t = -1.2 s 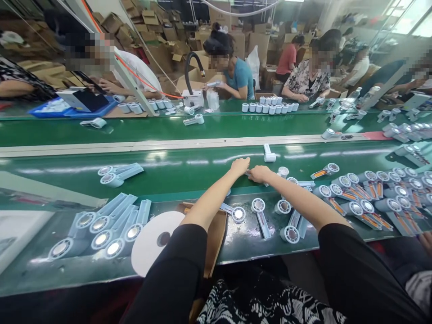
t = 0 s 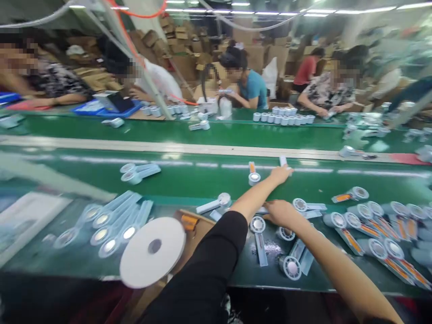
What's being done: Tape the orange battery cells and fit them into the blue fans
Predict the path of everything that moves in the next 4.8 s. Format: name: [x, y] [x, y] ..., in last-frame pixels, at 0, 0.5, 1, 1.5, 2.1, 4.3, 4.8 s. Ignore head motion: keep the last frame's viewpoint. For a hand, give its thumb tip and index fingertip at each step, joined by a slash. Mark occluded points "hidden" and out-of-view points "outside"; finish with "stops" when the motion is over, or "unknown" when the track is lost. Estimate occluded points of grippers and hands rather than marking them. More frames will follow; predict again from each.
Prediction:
white foam tape roll: [153, 250] [153, 250] [137, 268] [122, 284] [296, 238] hidden hidden
light blue fan: [285, 167] [219, 199] [225, 199] [231, 199] [231, 199] hidden hidden
light blue fan: [271, 210] [258, 216] [253, 213] hidden hidden hidden hidden
left hand: [286, 181]/[294, 172] [194, 228]/[206, 204] [137, 304]/[142, 268] [164, 301]/[137, 283] [267, 243]/[294, 234] outside outside
right hand: [270, 208]/[269, 200] [265, 227]/[263, 219] [249, 218]/[250, 212] outside [360, 314]/[348, 289] [210, 320]/[214, 304] outside

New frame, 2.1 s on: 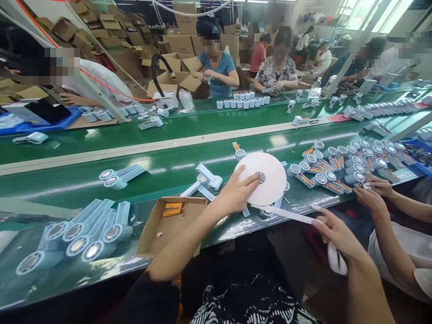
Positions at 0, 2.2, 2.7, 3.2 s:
left hand: [244, 196]/[262, 182] outside outside unknown
right hand: [312, 218]/[308, 211] [213, 280]/[215, 269] [200, 313]/[205, 310] [155, 295]/[154, 297]

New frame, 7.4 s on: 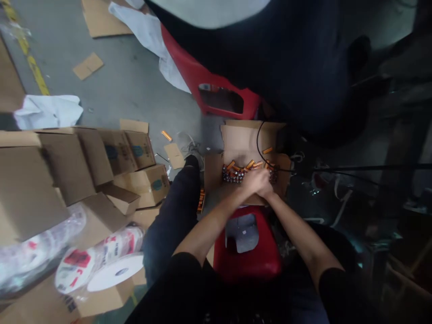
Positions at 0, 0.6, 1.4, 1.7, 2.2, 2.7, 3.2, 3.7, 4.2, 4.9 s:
handful of orange batteries: hidden [242, 177] [241, 176] [243, 177] [248, 178] [265, 186] hidden outside stops
right hand: [249, 183]/[250, 179] [242, 181]/[242, 172] [244, 176]/[243, 170] [244, 180]/[242, 172] [247, 180]/[246, 173] [271, 199]/[262, 191] unknown

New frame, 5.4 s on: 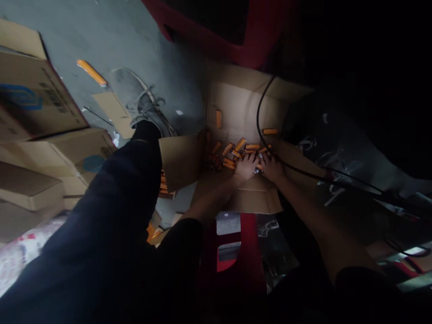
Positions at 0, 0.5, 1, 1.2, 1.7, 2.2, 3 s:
handful of orange batteries: [258, 165] [256, 172] [252, 178] [253, 172] [251, 175] outside hidden
left hand: [254, 171]/[258, 158] [253, 173]/[259, 162] [251, 176]/[255, 166] [250, 176]/[255, 167] [244, 181]/[250, 171] outside unknown
right hand: [261, 172]/[259, 157] [257, 175]/[257, 163] [254, 178]/[253, 166] [253, 177]/[254, 167] [252, 177]/[250, 168] outside unknown

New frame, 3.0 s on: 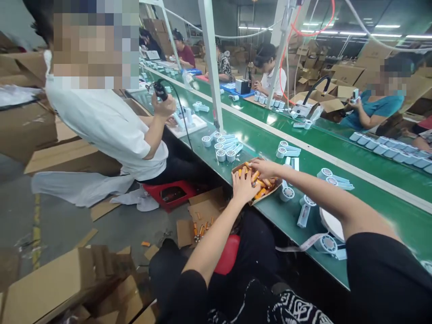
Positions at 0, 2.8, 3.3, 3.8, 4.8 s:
white foam tape roll: [332, 224] [261, 170] [257, 171] [253, 172] [237, 164]
small cardboard tray: [257, 183] [264, 176] stops
light blue fan: hidden [367, 165] [386, 264] [369, 239] [369, 239]
light blue fan: [289, 152] [289, 152] [289, 152] [289, 152] [260, 149]
light blue fan: [288, 146] [288, 146] [288, 146] [288, 146] [264, 142]
left hand: [258, 184]/[251, 169] [266, 190]/[260, 178] unknown
right hand: [257, 177]/[248, 169] [351, 179]/[357, 178] [359, 287]/[366, 280] [319, 183]/[317, 167] [262, 161]/[265, 153]

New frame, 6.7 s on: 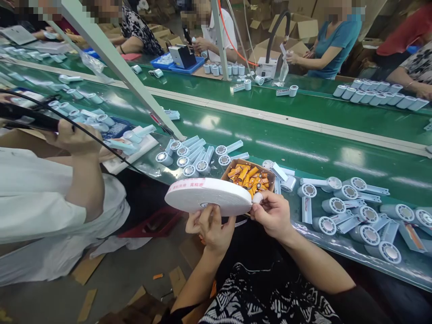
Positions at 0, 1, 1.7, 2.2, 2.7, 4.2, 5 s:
white foam tape roll: [209, 197] [202, 199] [212, 191] [196, 195] [209, 197] [232, 189] hidden
light blue fan: [324, 184] [324, 184] [324, 184] [324, 184] [324, 184] [324, 184] [316, 165]
orange battery cell: hidden hidden hidden [251, 172] [251, 168] [399, 265] [395, 235]
left hand: [228, 208]/[217, 204] [223, 205]/[215, 205] [235, 207]/[212, 194] [225, 207]/[205, 195] [216, 213]/[212, 199] [299, 186]/[294, 185] [311, 167]/[313, 165]
right hand: [249, 204]/[252, 208] [246, 204]/[246, 208] [255, 215]/[254, 219] [248, 185]/[241, 188] [250, 173]/[246, 163] [399, 265]/[405, 256] [389, 232]/[401, 223]

